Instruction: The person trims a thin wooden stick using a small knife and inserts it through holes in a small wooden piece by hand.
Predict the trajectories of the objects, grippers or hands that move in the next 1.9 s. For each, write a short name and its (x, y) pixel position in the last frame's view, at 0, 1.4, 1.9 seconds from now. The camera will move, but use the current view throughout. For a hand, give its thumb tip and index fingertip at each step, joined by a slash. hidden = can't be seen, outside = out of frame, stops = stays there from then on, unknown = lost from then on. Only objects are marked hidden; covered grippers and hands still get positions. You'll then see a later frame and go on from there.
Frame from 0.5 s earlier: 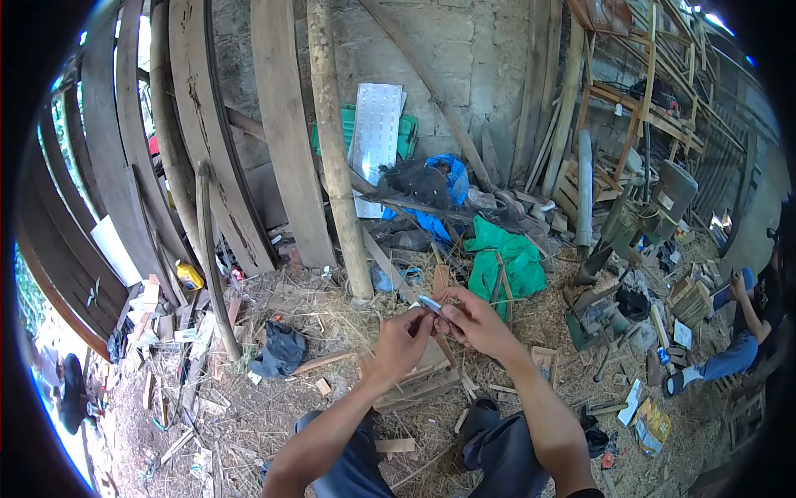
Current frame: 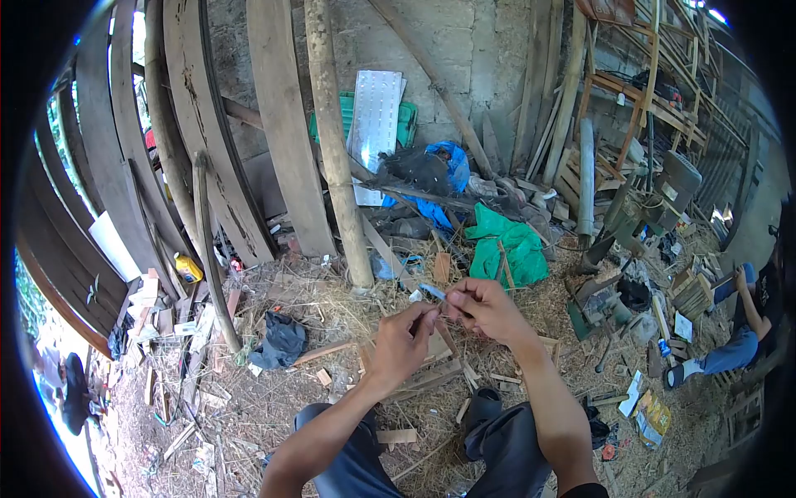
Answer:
small knife: (433, 291) (456, 262) (435, 290)
right hand: (452, 294)/(448, 304) (469, 274)/(459, 277) (448, 295)/(439, 294)

